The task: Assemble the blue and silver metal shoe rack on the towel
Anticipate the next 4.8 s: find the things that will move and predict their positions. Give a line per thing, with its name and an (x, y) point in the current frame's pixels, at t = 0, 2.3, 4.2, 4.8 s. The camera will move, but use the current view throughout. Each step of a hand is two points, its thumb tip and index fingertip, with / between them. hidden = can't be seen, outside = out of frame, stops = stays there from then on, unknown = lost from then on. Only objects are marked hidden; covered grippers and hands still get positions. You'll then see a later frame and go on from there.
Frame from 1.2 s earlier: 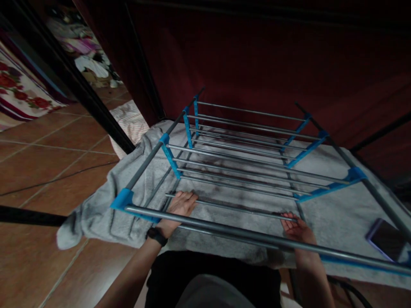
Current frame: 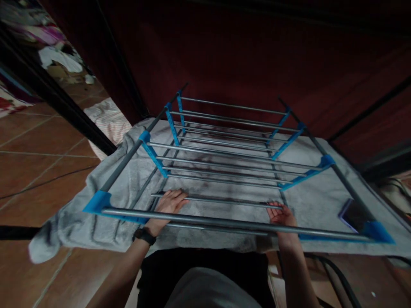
left hand: (188, 201)/(187, 201) (173, 190)/(167, 192) (172, 195)/(175, 192) (172, 193)/(174, 192)
right hand: (281, 207)/(282, 206) (275, 200)/(281, 202) unknown

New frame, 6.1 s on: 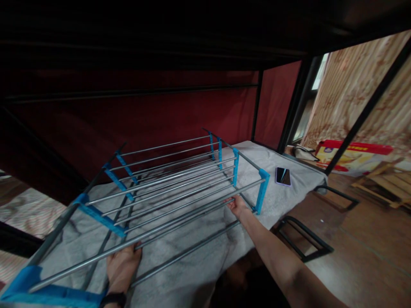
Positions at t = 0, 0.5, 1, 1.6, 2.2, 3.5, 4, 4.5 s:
left hand: (137, 248)/(138, 247) (137, 249)/(138, 249) (138, 248)/(139, 249) (138, 248)/(139, 250) (138, 248)/(138, 251) (137, 251)/(137, 252) (157, 243)/(159, 238) (166, 235)/(170, 230)

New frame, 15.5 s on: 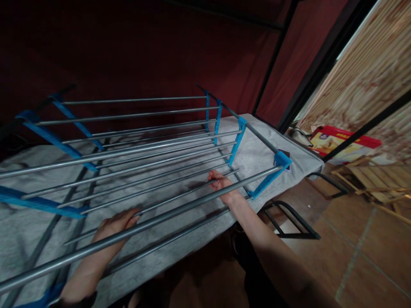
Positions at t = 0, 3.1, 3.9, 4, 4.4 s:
silver metal rod: (172, 198) (173, 210) (163, 214) (163, 214) (170, 211)
left hand: (136, 220)/(140, 213) (137, 219)/(139, 218) (128, 223)/(130, 223) (127, 223)/(130, 223) (143, 224)/(142, 226)
right hand: (213, 176)/(213, 172) (223, 183)/(225, 183) (220, 185)/(222, 182) stops

